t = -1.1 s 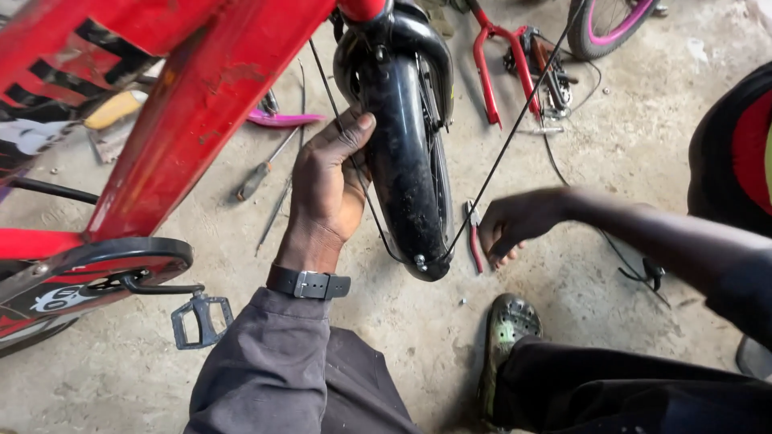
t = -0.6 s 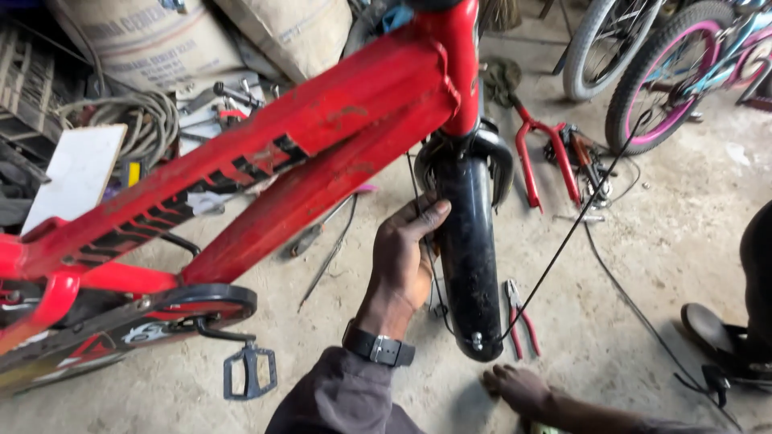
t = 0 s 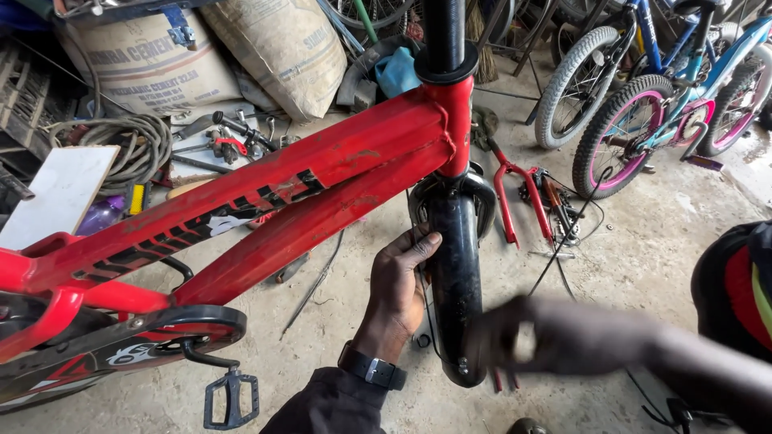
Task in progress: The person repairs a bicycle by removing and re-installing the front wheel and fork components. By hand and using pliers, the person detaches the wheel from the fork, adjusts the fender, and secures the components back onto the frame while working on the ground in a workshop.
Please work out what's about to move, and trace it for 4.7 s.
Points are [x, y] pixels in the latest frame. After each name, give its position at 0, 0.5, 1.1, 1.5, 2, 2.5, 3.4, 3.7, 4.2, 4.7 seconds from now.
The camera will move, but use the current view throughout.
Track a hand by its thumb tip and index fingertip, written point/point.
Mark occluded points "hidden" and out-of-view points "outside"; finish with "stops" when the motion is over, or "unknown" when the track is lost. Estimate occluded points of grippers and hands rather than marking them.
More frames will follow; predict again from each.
black front fender with wire stays: [456, 287] [457, 287] [457, 290] [456, 292] [457, 292] [454, 294] [450, 301] [447, 303] stops
small silver nut: hidden hidden [472, 133] hidden hidden hidden [448, 204] [447, 202] [445, 200] hidden
right hand: [496, 362]/[476, 362] [494, 159]/[468, 150] [480, 155]/[462, 151] [470, 153]/[463, 158] [470, 153]/[464, 161] [486, 186]/[485, 167] [445, 206]/[458, 197] [442, 205]/[456, 200] [441, 200]/[456, 205] [436, 201]/[457, 206]

